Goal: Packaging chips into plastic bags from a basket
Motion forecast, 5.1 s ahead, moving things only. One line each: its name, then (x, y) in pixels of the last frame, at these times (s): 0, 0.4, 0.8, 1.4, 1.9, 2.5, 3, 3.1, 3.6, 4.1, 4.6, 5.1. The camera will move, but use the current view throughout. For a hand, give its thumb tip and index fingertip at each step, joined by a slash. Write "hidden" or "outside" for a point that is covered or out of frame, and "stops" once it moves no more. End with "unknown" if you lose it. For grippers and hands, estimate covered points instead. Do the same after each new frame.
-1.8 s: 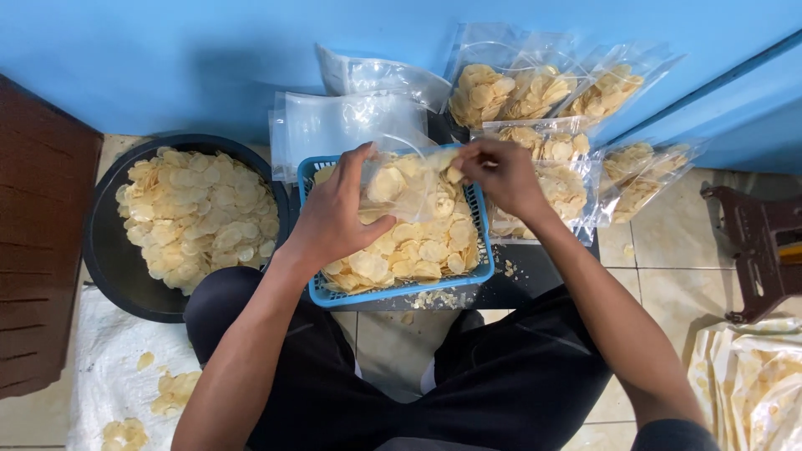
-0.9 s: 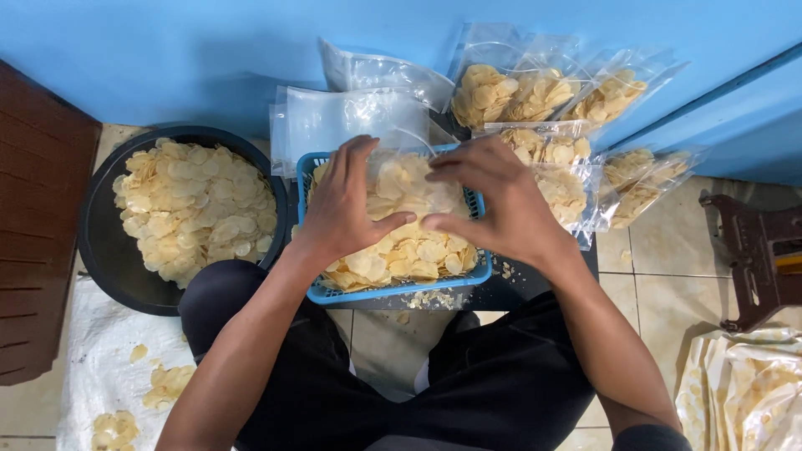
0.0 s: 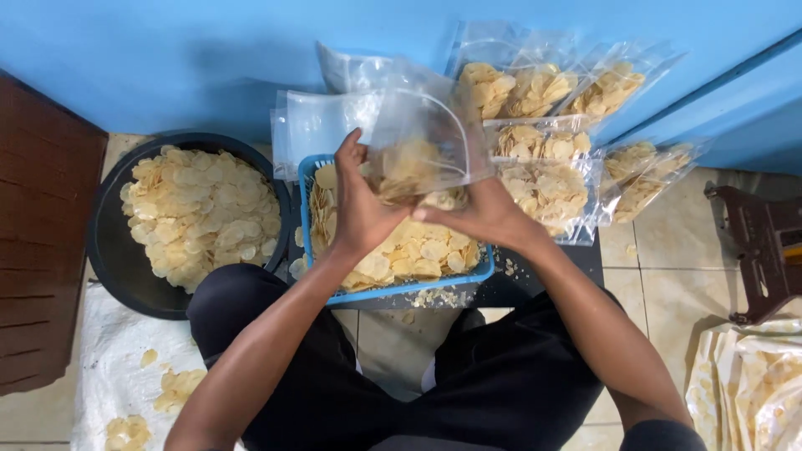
clear plastic zip bag of chips: (417, 148) (420, 147) (351, 158) (369, 168) (374, 170) (376, 169) (410, 164) (406, 165) (378, 159) (377, 159) (398, 165) (405, 162)
pinch of pale yellow chips: hidden hidden hidden hidden hidden (447, 186) (430, 130) hidden hidden hidden hidden hidden
pinch of pale yellow chips: hidden hidden hidden hidden hidden hidden hidden hidden hidden (456, 193) (481, 126) (452, 129)
left hand: (420, 195)/(357, 129) (423, 202)/(369, 130) (393, 194)/(347, 132) (391, 204)/(355, 142) (391, 209)/(356, 146) (394, 208)/(358, 146) (407, 211)/(375, 144) (408, 210)/(373, 141) (393, 203)/(351, 134) (390, 204)/(353, 138) (400, 206)/(363, 140) (402, 207)/(366, 140)
right hand: (410, 208)/(441, 111) (412, 196)/(431, 125) (452, 200)/(449, 171) (470, 210)/(464, 209) (473, 187)/(469, 181) (458, 179)/(458, 175) (432, 134)/(456, 122) (436, 138)/(442, 128) (474, 186)/(467, 182) (467, 194)/(457, 185) (481, 139)/(483, 145) (443, 135)/(451, 130)

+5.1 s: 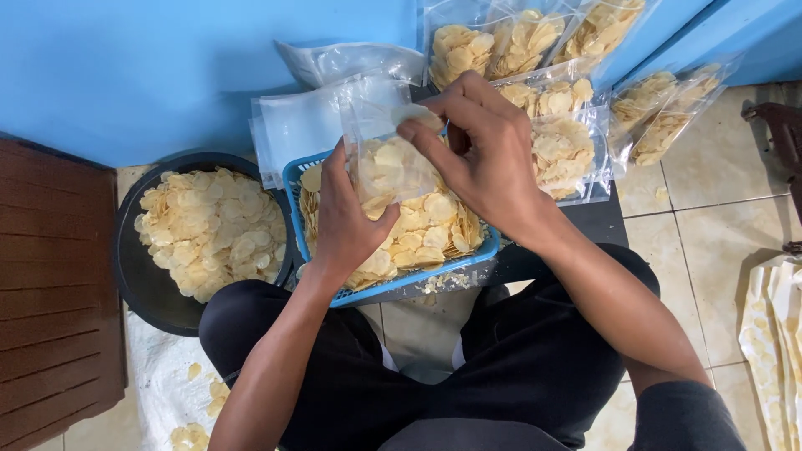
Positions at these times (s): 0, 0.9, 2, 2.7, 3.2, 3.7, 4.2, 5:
clear plastic zip bag of chips: (388, 157) (366, 158) (388, 161) (384, 165) (360, 152) (363, 151) (388, 152) (310, 141)
pinch of pale yellow chips: hidden hidden hidden hidden hidden (451, 142) (433, 84) hidden
left hand: (395, 203)/(343, 143) (384, 196)/(324, 138) (391, 206)/(342, 143) (387, 205)/(335, 143) (378, 192)/(318, 134) (378, 191)/(320, 134) (383, 200)/(338, 136) (362, 174)/(282, 136)
right hand: (409, 128)/(416, 121) (426, 173)/(419, 160) (425, 85)/(426, 62) (453, 85)/(453, 80) (433, 151)/(430, 144) (450, 147)/(451, 132) (434, 85)/(456, 53) (450, 165)/(449, 161)

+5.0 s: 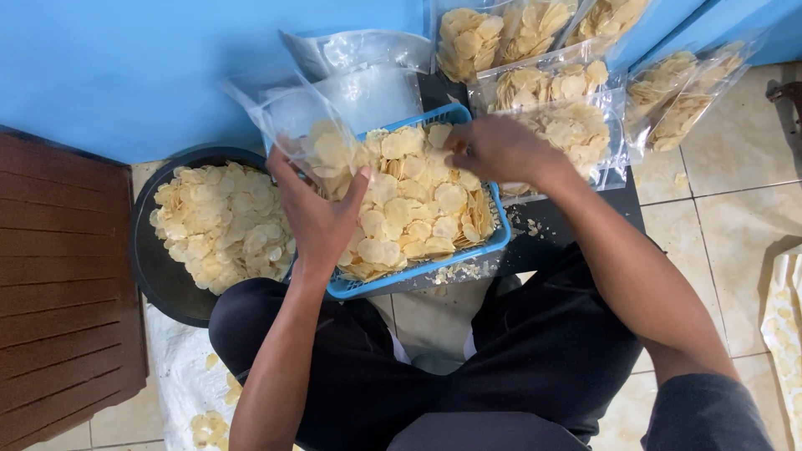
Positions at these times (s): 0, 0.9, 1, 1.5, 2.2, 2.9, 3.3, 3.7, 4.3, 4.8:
clear plastic zip bag of chips: (313, 138) (334, 139) (336, 138) (375, 150) (390, 154) (327, 140) (296, 138) (299, 141) (334, 145) (392, 157)
pinch of pale yellow chips: hidden hidden (448, 199) (448, 71) hidden hidden hidden hidden hidden hidden
pinch of pale yellow chips: hidden hidden hidden hidden hidden hidden hidden hidden (446, 153) (413, 108)
left hand: (366, 170)/(285, 134) (375, 177)/(304, 130) (376, 176)/(305, 130) (385, 193)/(327, 135) (393, 198)/(342, 136) (368, 179)/(285, 131) (346, 162)/(259, 133) (347, 169)/(276, 136) (370, 182)/(310, 136) (386, 203)/(347, 139)
right hand: (456, 159)/(456, 155) (461, 197)/(452, 182) (456, 203)/(452, 190) (457, 77)/(464, 63) (404, 126)/(409, 117) (455, 87)/(454, 94) (420, 152)/(409, 150) (418, 161)/(420, 154) (455, 148)/(446, 144) (419, 107)/(412, 78)

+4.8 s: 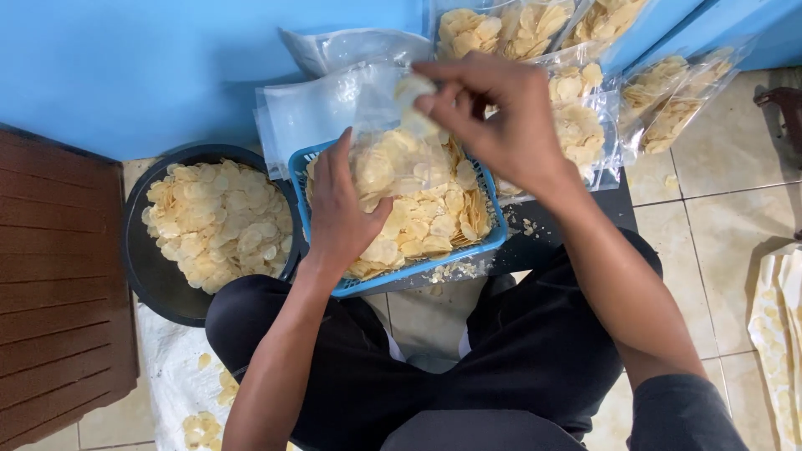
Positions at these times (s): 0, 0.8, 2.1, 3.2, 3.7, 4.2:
clear plastic zip bag of chips: (393, 153) (361, 150) (381, 154) (330, 144) (343, 142) (341, 140)
left hand: (387, 199)/(349, 133) (380, 188)/(316, 133) (382, 200)/(332, 140) (374, 169)/(296, 117) (380, 177)/(315, 131) (378, 177)/(313, 129)
right hand: (423, 102)/(416, 73) (463, 157)/(452, 153) (447, 101)/(451, 83) (475, 166)/(474, 160) (470, 192)/(482, 191) (462, 175)/(459, 156)

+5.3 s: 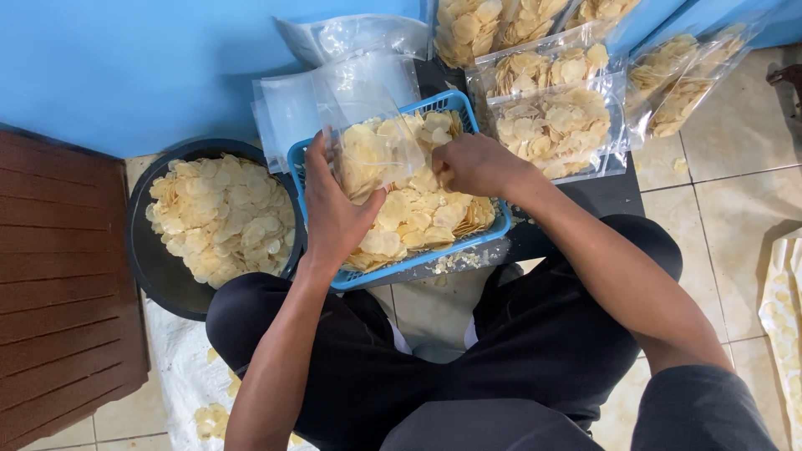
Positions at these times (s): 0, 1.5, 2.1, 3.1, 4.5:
clear plastic zip bag of chips: (371, 143) (391, 161) (392, 151) (371, 123) (317, 147)
left hand: (383, 184)/(326, 125) (395, 200)/(358, 137) (393, 199)/(349, 136) (394, 194)/(323, 134) (357, 176)/(265, 131)
right hand: (451, 187)/(439, 171) (401, 123)/(403, 117) (426, 129)/(410, 109) (399, 158)/(399, 149) (456, 120)/(457, 121)

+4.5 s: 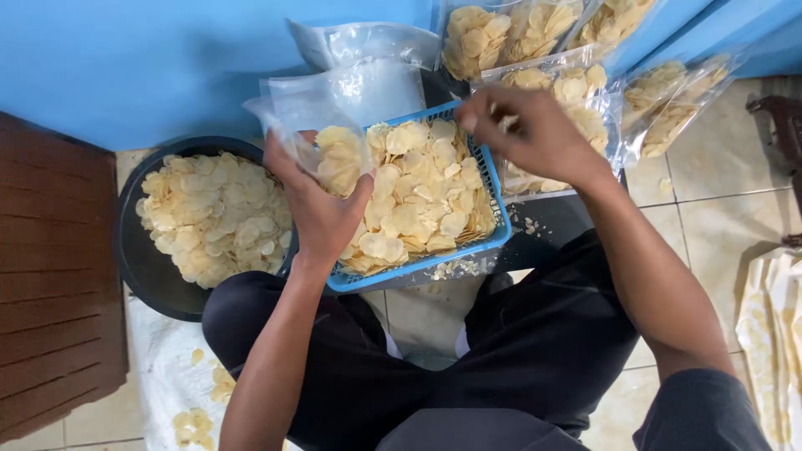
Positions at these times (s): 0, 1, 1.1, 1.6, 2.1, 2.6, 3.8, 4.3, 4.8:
clear plastic zip bag of chips: (326, 143) (347, 146) (348, 145) (356, 147) (375, 149) (384, 156) (366, 144) (367, 141) (364, 137)
pinch of pale yellow chips: hidden hidden hidden (457, 150) (458, 111) (403, 135) hidden hidden hidden
left hand: (364, 174)/(275, 124) (386, 174)/(293, 117) (387, 173)/(295, 114) (389, 181)/(302, 117) (399, 188)/(323, 126) (403, 190)/(331, 127) (394, 176)/(308, 113) (395, 176)/(309, 115) (398, 166)/(310, 115)
right hand: (466, 122)/(466, 123) (463, 147)/(458, 141) (442, 166)/(437, 153) (462, 160)/(459, 152) (459, 123)/(456, 115) (419, 147)/(420, 145) (455, 132)/(456, 132) outside/(338, 345) outside

